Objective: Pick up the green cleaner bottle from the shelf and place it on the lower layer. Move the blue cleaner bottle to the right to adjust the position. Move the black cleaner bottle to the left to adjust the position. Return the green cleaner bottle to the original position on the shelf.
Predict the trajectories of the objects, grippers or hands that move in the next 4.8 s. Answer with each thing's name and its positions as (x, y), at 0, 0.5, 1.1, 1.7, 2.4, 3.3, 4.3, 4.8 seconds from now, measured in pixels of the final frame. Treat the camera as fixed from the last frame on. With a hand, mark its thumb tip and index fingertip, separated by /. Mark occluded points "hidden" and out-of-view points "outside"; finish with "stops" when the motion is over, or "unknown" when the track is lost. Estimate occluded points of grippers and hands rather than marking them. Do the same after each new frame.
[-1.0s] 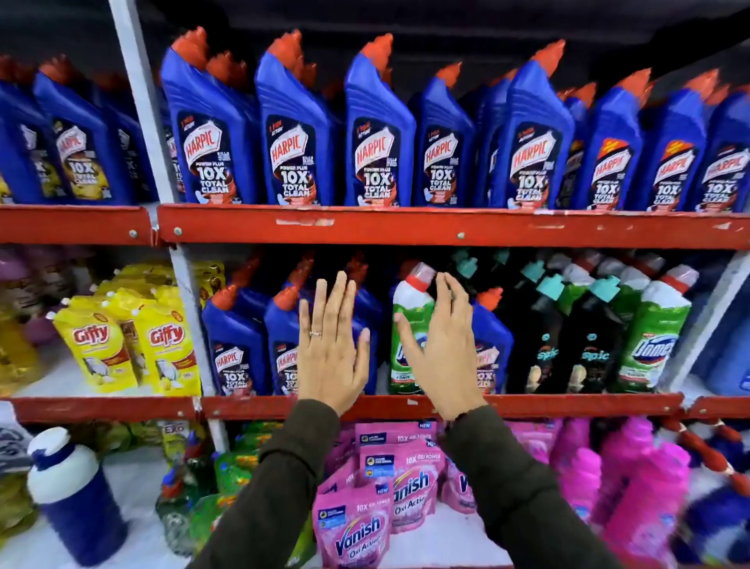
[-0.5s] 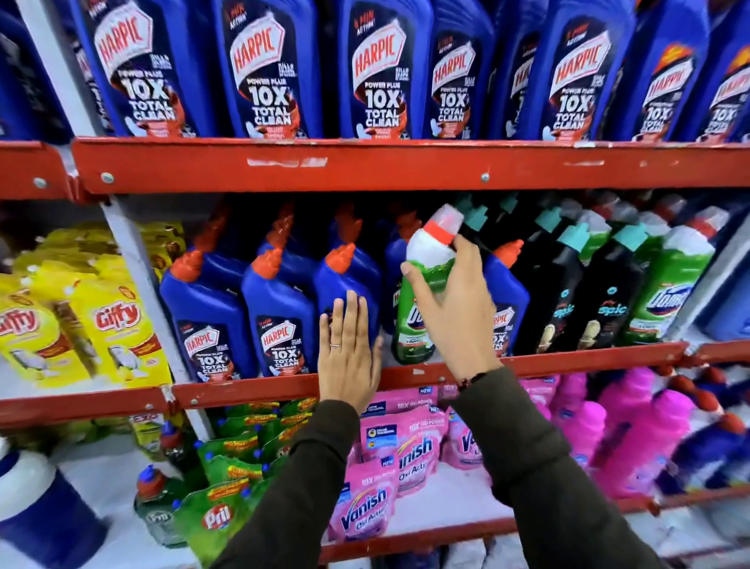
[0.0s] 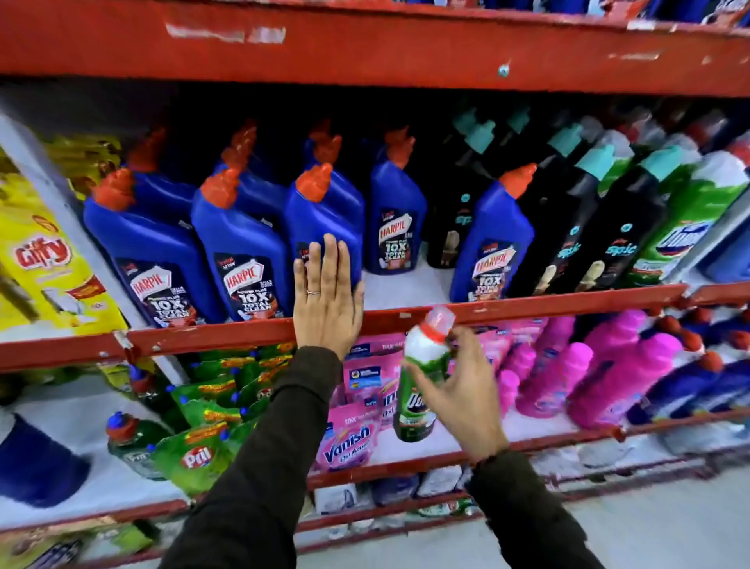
green Domex cleaner bottle: (421, 378) (418, 413) (421, 419) (421, 419) (421, 419) (421, 419) (433, 415) (680, 245)
blue Harpic cleaner bottle: (492, 244) (492, 244) (485, 242) (398, 244) (409, 247) stops
black Spic cleaner bottle: (615, 231) (615, 231) (615, 231) (615, 231) (622, 221) (493, 234) (489, 240) (489, 240)
right hand: (405, 363)/(439, 337) (400, 415)/(428, 384) (464, 219)/(502, 206) (372, 225)/(420, 202) (620, 180)/(671, 182) (481, 174)/(523, 173) (419, 402)/(447, 381) (665, 211)/(732, 203)

